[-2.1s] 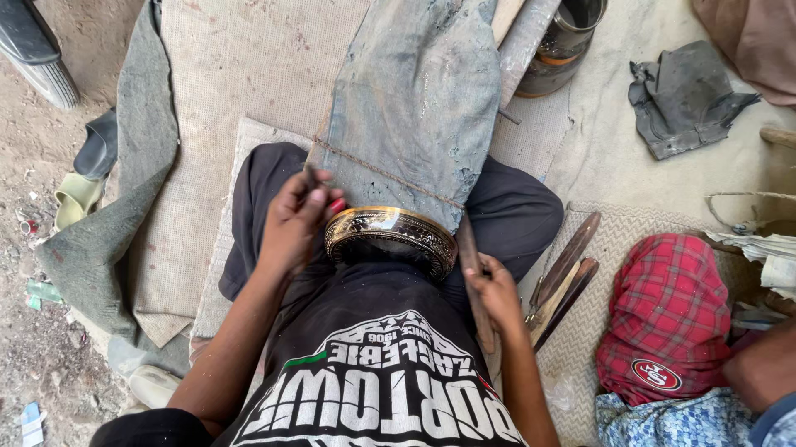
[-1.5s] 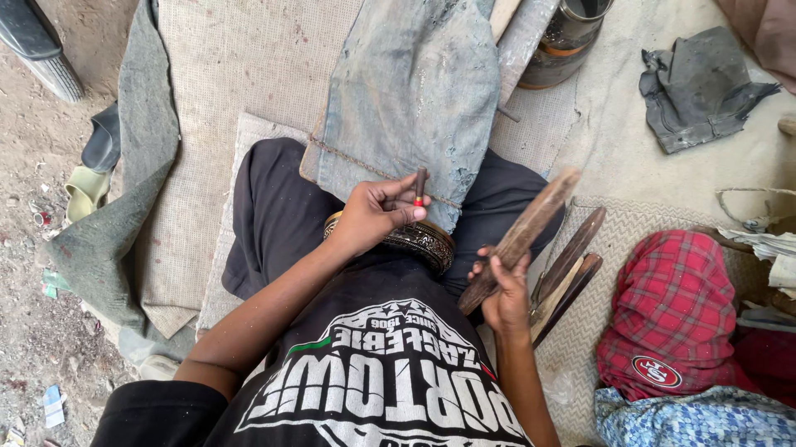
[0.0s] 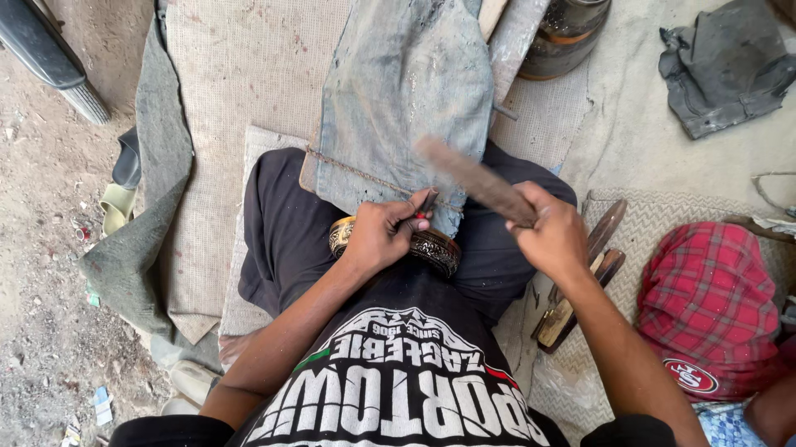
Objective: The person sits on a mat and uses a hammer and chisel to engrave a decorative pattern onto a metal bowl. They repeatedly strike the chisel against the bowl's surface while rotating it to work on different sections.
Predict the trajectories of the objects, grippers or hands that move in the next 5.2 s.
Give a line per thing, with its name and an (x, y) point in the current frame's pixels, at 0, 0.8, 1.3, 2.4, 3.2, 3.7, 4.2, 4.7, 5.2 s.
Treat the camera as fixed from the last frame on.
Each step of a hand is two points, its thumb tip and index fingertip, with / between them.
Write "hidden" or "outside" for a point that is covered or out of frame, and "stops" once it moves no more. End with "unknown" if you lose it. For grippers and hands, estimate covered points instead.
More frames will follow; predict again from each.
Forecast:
wooden mallet stick: (491, 191) (494, 207) (506, 171) (508, 147) (492, 183) (496, 214) (489, 186) (505, 145) (476, 193)
right hand: (509, 224)/(506, 204) (517, 244)/(516, 223) (522, 215)/(523, 187) (508, 209)/(507, 182) (512, 228)/(504, 200) (524, 236)/(518, 210) (518, 211)/(511, 172) (512, 210)/(503, 180) (500, 210)/(500, 180)

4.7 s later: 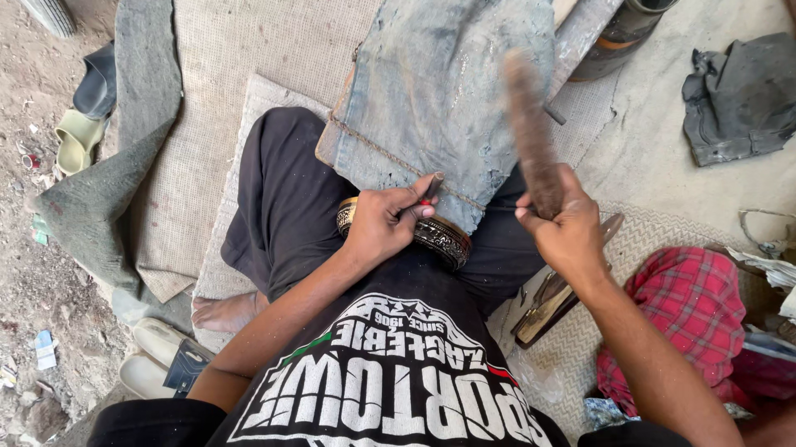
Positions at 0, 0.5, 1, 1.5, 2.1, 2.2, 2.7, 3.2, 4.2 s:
small chisel with red band: (430, 194) (431, 195) (434, 195) (437, 199) (425, 194) (426, 194) (419, 192) (414, 191) (408, 187)
wooden mallet stick: (534, 143) (494, 188) (528, 166) (504, 204) (540, 136) (507, 184) (514, 149) (477, 186) (522, 118)
left hand: (426, 208)/(432, 188) (427, 208)/(434, 190) (421, 209)/(436, 194) (424, 212)/(441, 191) (427, 212)/(423, 199) (426, 212)/(425, 194) (418, 206)/(422, 190) (414, 205)/(420, 179) (409, 203)/(413, 167)
right hand: (528, 211)/(524, 179) (516, 209)/(522, 178) (527, 224)/(530, 196) (533, 236)/(540, 204) (532, 208)/(535, 176) (536, 210)/(533, 172) (523, 208)/(522, 170) (505, 203)/(503, 171) (510, 193)/(517, 150)

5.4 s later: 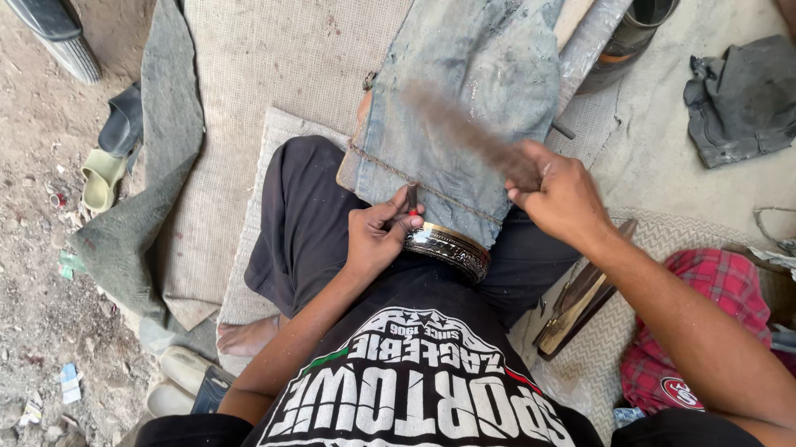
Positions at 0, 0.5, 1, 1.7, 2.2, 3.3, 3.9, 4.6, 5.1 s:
small chisel with red band: (412, 202) (412, 203) (414, 203) (413, 200) (425, 204) (425, 202) (418, 205) (433, 219) (429, 207)
wooden mallet stick: (485, 144) (495, 126) (499, 186) (497, 165) (527, 188) (504, 205) (497, 216) (517, 216) (506, 201)
left hand: (419, 218)/(415, 192) (419, 219)/(416, 195) (418, 220)/(417, 189) (414, 216)/(419, 187) (422, 221)/(432, 194) (421, 218)/(431, 196) (417, 219)/(429, 191) (416, 228)/(441, 211) (425, 220)/(437, 201)
right hand: (524, 192)/(508, 160) (515, 192)/(513, 164) (534, 205)/(515, 169) (534, 221)/(520, 176) (531, 235)/(536, 212) (531, 226)/(532, 194) (519, 237)/(524, 208) (520, 258)/(527, 233) (523, 243)/(524, 217)

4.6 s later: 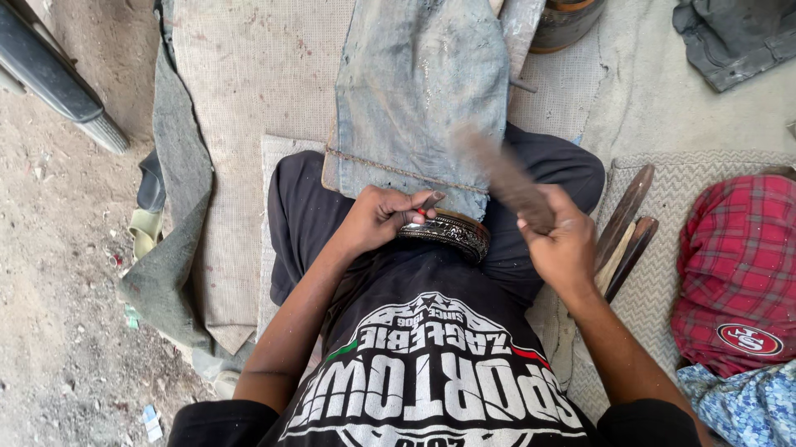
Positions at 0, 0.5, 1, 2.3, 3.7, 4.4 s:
wooden mallet stick: (510, 184) (496, 172) (497, 182) (574, 162) (527, 182) (493, 222)
left hand: (414, 218)/(433, 195) (420, 208)/(428, 187) (417, 209)/(425, 181) (427, 215)/(438, 198) (420, 212)/(432, 202) (427, 220)/(444, 208)
right hand: (523, 226)/(523, 199) (523, 210)/(518, 183) (519, 213)/(519, 188) (525, 218)/(543, 186) (518, 232)/(527, 204) (519, 245)/(533, 212)

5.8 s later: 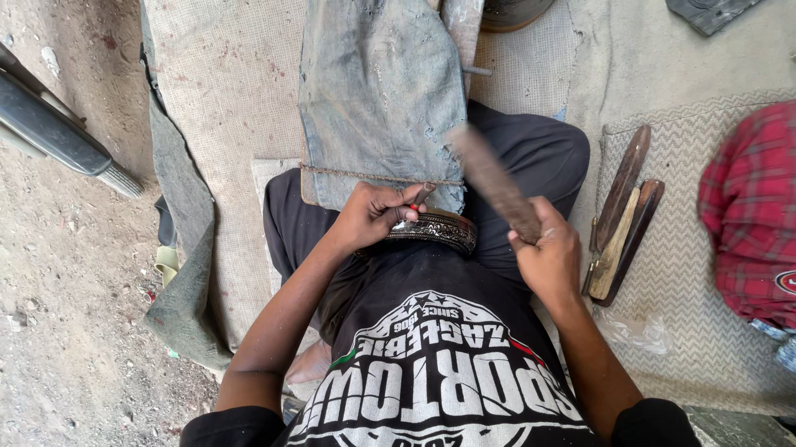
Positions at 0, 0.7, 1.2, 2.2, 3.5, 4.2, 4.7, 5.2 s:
small chisel with red band: (419, 199) (424, 205) (426, 204) (428, 201) (438, 213) (435, 203) stops
wooden mallet stick: (500, 191) (504, 194) (545, 173) (533, 183) (539, 200) (531, 188) (495, 209) (531, 195)
left hand: (414, 214)/(423, 205) (422, 220)/(434, 197) (423, 218)/(431, 199) (426, 217)/(431, 201) (425, 223)/(446, 203) (431, 218)/(446, 191) stops
right hand: (519, 237)/(521, 214) (512, 238)/(519, 210) (517, 224)/(529, 200) (509, 238)/(519, 211) (515, 247)/(520, 228) (511, 239)/(516, 220) (507, 247)/(515, 223) (509, 250)/(518, 226)

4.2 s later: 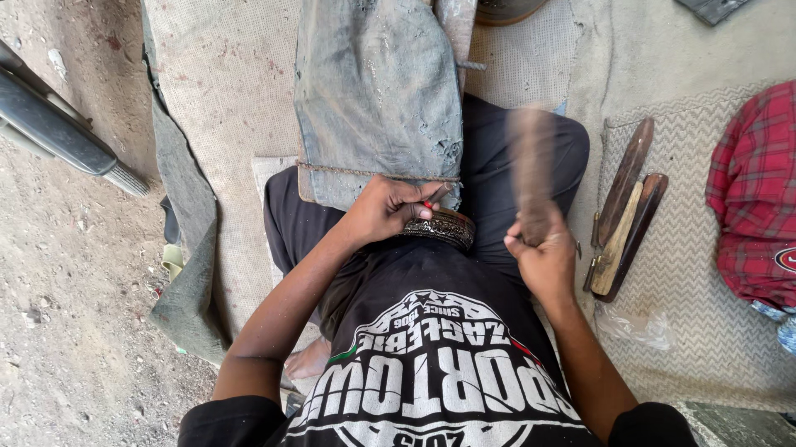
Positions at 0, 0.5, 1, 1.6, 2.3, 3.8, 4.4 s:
engraved black and gold metal bowl: (417, 227) (417, 226) (416, 226) (416, 226) (418, 227) (410, 211) (406, 215)
wooden mallet stick: (532, 181) (496, 203) (532, 189) (550, 199) (547, 179) (492, 177) (489, 206)
left hand: (430, 213)/(445, 186) (429, 211)/(445, 185) (427, 214)/(443, 189) (428, 219)/(450, 201) (439, 214)/(452, 191) (348, 224)/(336, 217) (375, 215)/(345, 204)
right hand: (512, 233)/(517, 215) (508, 242)/(516, 218) (510, 244)/(519, 220) (510, 244)/(521, 225) (520, 236)/(530, 209) (463, 211)/(479, 211) (477, 219)/(478, 228)

